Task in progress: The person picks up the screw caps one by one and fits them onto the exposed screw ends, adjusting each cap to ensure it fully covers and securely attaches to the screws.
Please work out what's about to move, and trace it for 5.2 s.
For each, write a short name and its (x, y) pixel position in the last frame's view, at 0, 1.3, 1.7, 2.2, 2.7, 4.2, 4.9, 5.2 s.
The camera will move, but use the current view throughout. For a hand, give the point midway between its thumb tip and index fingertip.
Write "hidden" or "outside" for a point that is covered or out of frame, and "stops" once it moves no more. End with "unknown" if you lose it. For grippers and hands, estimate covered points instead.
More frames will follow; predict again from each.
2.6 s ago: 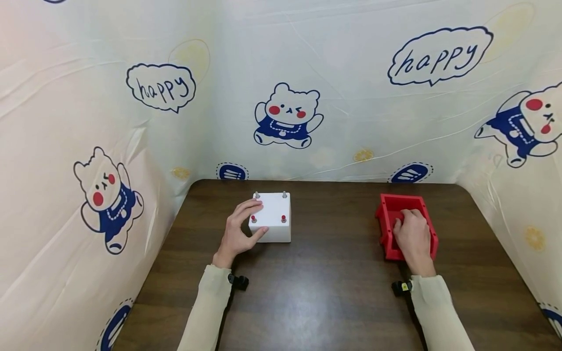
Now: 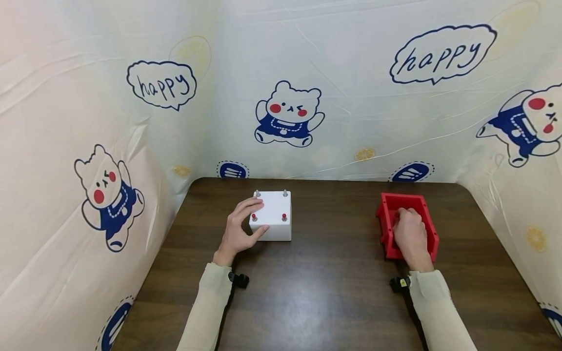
small red screw cap: hidden hidden hidden (397, 213) (395, 212) (384, 207) (377, 206) (372, 205)
right hand: (391, 219) (390, 218) (391, 215) (391, 212) (389, 211) (377, 206) (370, 205) (366, 204)

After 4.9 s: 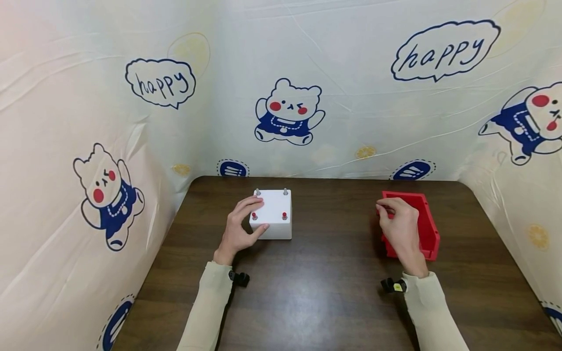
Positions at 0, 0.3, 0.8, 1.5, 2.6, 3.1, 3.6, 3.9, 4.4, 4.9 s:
small red screw cap: (378, 205) (373, 203) (367, 202) (361, 200) (354, 196) (350, 195) (346, 195) (344, 193) (340, 191) (336, 189)
right hand: (371, 204) (366, 202) (359, 201) (354, 199) (346, 196) (341, 195) (338, 194) (336, 192) (332, 190) (328, 189)

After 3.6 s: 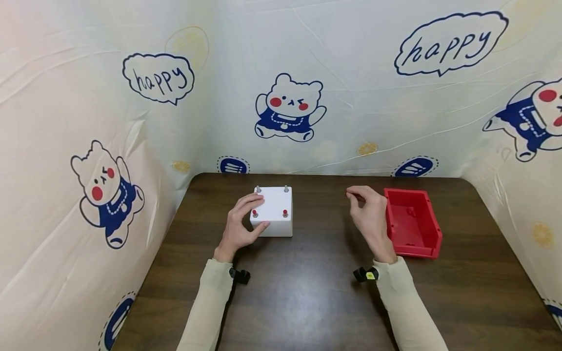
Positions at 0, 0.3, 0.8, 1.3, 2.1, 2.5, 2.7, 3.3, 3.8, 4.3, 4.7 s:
small red screw cap: (348, 192) (345, 191) (341, 188) (337, 187) (332, 186) (326, 186) (324, 186) (319, 185) (316, 183) (312, 184) (308, 184)
right hand: (340, 192) (338, 190) (333, 188) (329, 187) (323, 186) (317, 185) (315, 185) (310, 185) (307, 183) (303, 184) (300, 183)

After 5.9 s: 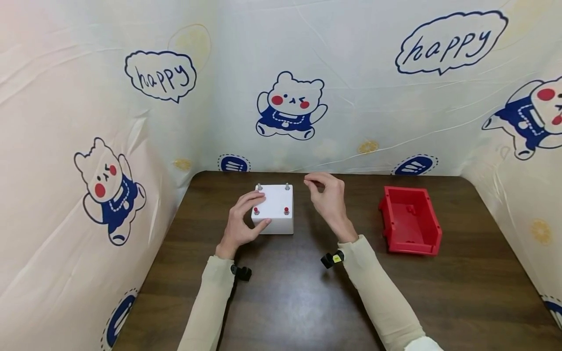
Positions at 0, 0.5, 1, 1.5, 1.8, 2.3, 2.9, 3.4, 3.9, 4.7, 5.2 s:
small red screw cap: (306, 180) (304, 180) (303, 180) (301, 180) (300, 180) (300, 180) (298, 181) (296, 181) (294, 183) stops
right hand: (297, 179) (296, 180) (294, 179) (293, 179) (291, 179) (292, 179) (289, 180) (288, 181) (286, 182) stops

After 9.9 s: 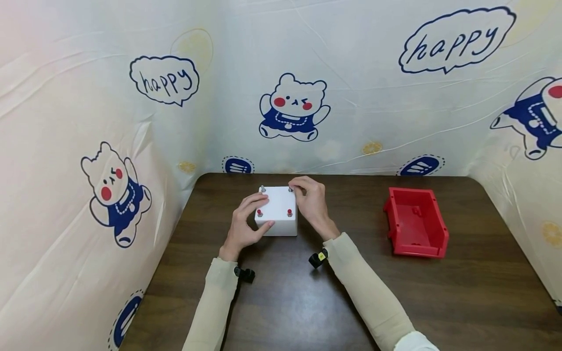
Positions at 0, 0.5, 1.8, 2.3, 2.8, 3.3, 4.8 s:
right hand: (282, 185) (282, 185) (282, 187) (282, 188) (287, 189) (292, 189) (308, 195)

